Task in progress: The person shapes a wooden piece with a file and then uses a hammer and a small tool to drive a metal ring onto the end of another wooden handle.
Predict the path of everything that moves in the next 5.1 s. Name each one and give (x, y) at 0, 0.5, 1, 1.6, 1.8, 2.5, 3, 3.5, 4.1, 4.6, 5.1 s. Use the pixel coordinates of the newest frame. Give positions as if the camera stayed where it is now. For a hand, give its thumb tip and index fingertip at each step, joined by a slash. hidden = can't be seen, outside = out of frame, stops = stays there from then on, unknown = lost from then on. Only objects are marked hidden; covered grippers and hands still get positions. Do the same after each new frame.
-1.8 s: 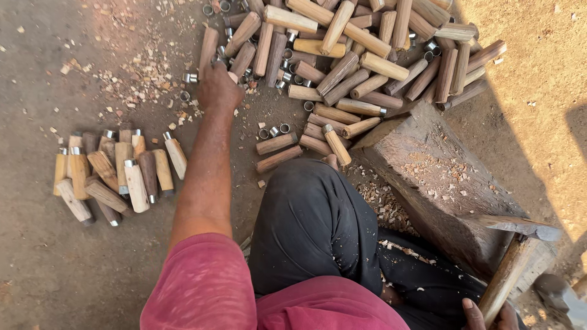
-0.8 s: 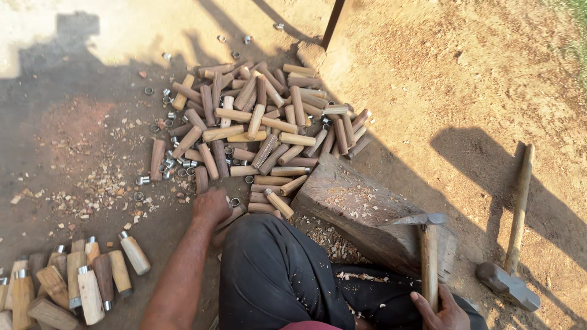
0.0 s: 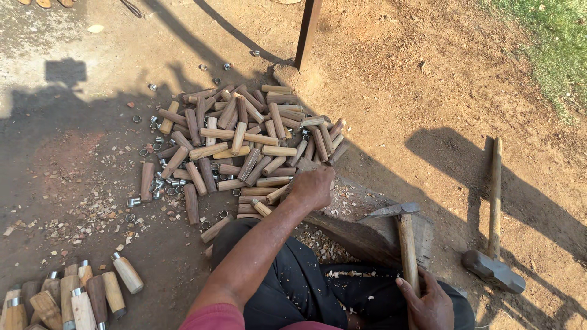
light wooden handle: (270, 235) (328, 289) (286, 215) (336, 244) (342, 252) (344, 252) (350, 249) stops
metal ring: hidden hidden (382, 290) (351, 298) (355, 298) (367, 292) (365, 287) (365, 284) (371, 288) (366, 285) (365, 286)
adze hammer with wooden shaft: (409, 259) (415, 273) stops
left hand: (328, 192)/(327, 179) (366, 293)/(363, 269) (307, 226)/(294, 209) (331, 224)/(345, 223) (345, 235)/(351, 233) (358, 230)/(359, 228) (361, 223)/(360, 225) stops
right hand: (399, 278)/(420, 267) (354, 284)/(361, 261) (373, 293)/(377, 268) (352, 309)/(351, 280) (355, 305)/(351, 280) (369, 299)/(367, 278) (375, 289)/(366, 273) (371, 289)/(367, 272) (373, 295)/(375, 274) (374, 288)/(371, 271) (372, 289)/(369, 272)

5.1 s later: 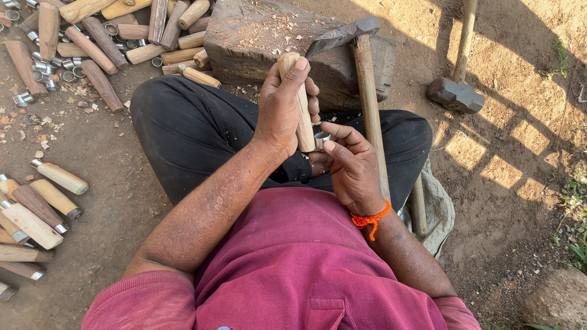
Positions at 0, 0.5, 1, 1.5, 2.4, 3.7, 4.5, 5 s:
light wooden handle: (300, 103) (302, 103) (303, 98) (300, 90) (220, 22) (236, 37) stops
metal ring: (322, 140) (322, 139) (325, 137) (353, 121) (370, 62) stops
adze hammer with wooden shaft: (371, 112) (371, 112) (371, 112) (371, 112) (367, 102) (285, 8) (271, 51) (263, 31)
left hand: (302, 64)/(307, 70) (303, 64)/(306, 65) (317, 70)/(310, 75) (294, 53)/(300, 59) outside (222, 3)/(218, 6) outside outside
right hand: (330, 142)/(325, 126) (327, 140)/(324, 125) (324, 142)/(325, 126) (362, 119)/(363, 114) (365, 108)/(381, 92) (292, 65)/outside (286, 92)/(276, 37) (280, 79)/(268, 16)

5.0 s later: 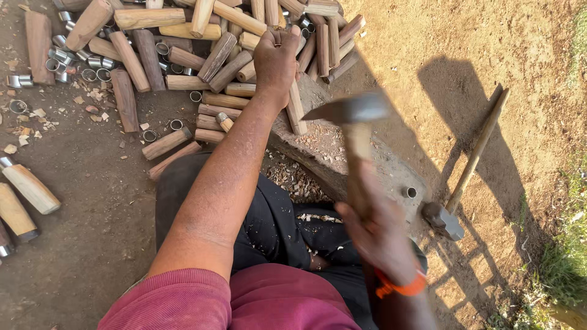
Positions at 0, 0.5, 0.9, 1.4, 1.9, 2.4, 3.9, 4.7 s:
adze hammer with wooden shaft: (362, 179) (346, 175) (405, 195) (424, 195) (363, 179) (390, 184) (349, 174) (348, 171)
left hand: (295, 27)/(289, 40) (307, 30)/(295, 42) (307, 33)/(295, 45) (310, 36)/(297, 42) (311, 37)/(298, 42) (312, 39)/(299, 42) (309, 29)/(297, 37) (313, 37)/(301, 39)
right hand: (344, 208)/(372, 162) (333, 205)/(351, 158) (370, 213)/(412, 171) (379, 212)/(432, 164) (348, 215)/(372, 168) (365, 209)/(404, 158) (335, 203)/(355, 156) (342, 208)/(357, 162)

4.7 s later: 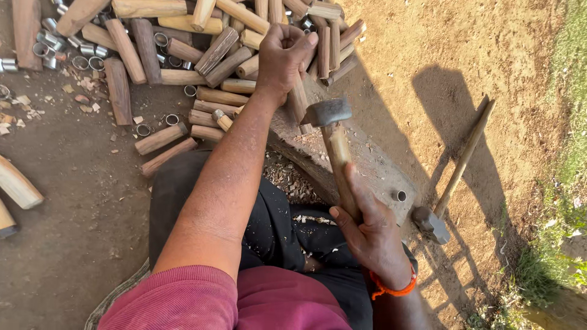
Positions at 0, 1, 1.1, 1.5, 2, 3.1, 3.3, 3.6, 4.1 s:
adze hammer with wooden shaft: (345, 176) (434, 212) (392, 191) (367, 184) (358, 175) (347, 176) (357, 179) (378, 189) (418, 210)
left hand: (317, 39)/(303, 39) (319, 31)/(303, 35) (321, 34)/(305, 37) (317, 28)/(301, 35) (316, 38)/(304, 33) (313, 17)/(299, 33) (316, 22)/(302, 32) (317, 28)/(303, 34) (317, 28)/(301, 38)
right hand: (337, 212)/(356, 167) (376, 225)/(441, 183) (353, 210)/(392, 168) (353, 220)/(386, 176) (347, 215)/(377, 169) (333, 209)/(360, 164) (345, 221)/(379, 176) (347, 218)/(385, 171) (370, 231)/(434, 185)

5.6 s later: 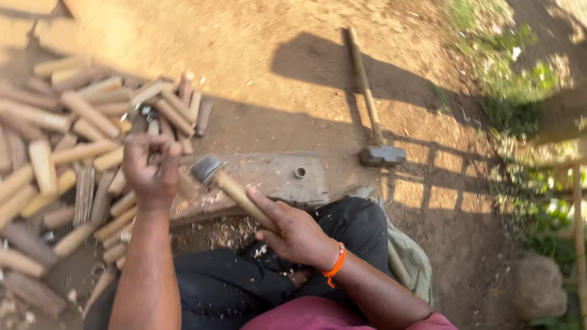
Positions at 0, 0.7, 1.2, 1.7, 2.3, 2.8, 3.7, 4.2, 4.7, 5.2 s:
light wooden handle: (176, 176) (161, 197) hidden hidden (181, 186) (195, 192) (194, 189) stops
adze hammer with wooden shaft: (252, 207) (332, 242) (267, 240) (265, 246) (273, 221) (305, 223) (294, 218) (290, 224) (289, 225) (276, 235)
left hand: (175, 143)/(162, 142) (160, 170)/(151, 176) unknown
right hand: (265, 239)/(260, 190) (364, 311)/(371, 290) (295, 285)/(289, 252) (300, 299)/(291, 260) (287, 255)/(280, 208) (298, 254)/(292, 207) (293, 250)/(288, 203) (287, 252)/(279, 207) (286, 243)/(276, 195) (281, 258)/(266, 220)

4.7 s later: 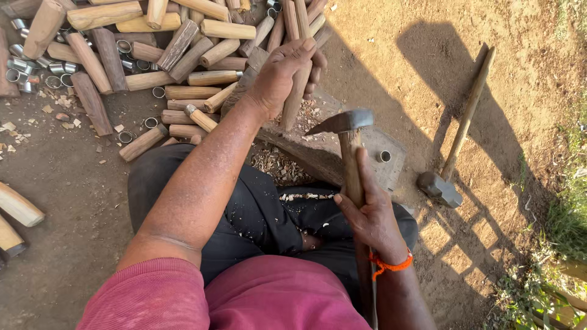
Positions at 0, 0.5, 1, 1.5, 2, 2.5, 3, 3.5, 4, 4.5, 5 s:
light wooden handle: (296, 89) (297, 88) (298, 93) (296, 91) (296, 91) (299, 94) (299, 91) (298, 91) (303, 97) (305, 98) (303, 91)
adze hammer with wooden shaft: (354, 182) (358, 180) (340, 173) (379, 181) (379, 182) (363, 177) (392, 195) (397, 186) (403, 196) (388, 200) (356, 175)
left hand: (311, 48)/(313, 68) (315, 62)/(310, 73) (318, 60)/(312, 70) (317, 59)/(311, 70) (317, 65)/(310, 75) (322, 59)/(316, 68) (314, 53)/(310, 73) (321, 58)/(311, 73) (325, 67)/(316, 75) (330, 66)/(315, 75) (318, 54)/(319, 75)
right hand: (338, 196)/(362, 146) (339, 204)/(368, 159) (334, 195)/(356, 143) (355, 205)/(396, 153) (354, 204)/(395, 155) (345, 193)/(369, 147) (361, 211)/(405, 158) (362, 199)/(410, 147) (362, 202)/(402, 155) (349, 200)/(390, 147) (344, 191)/(371, 138)

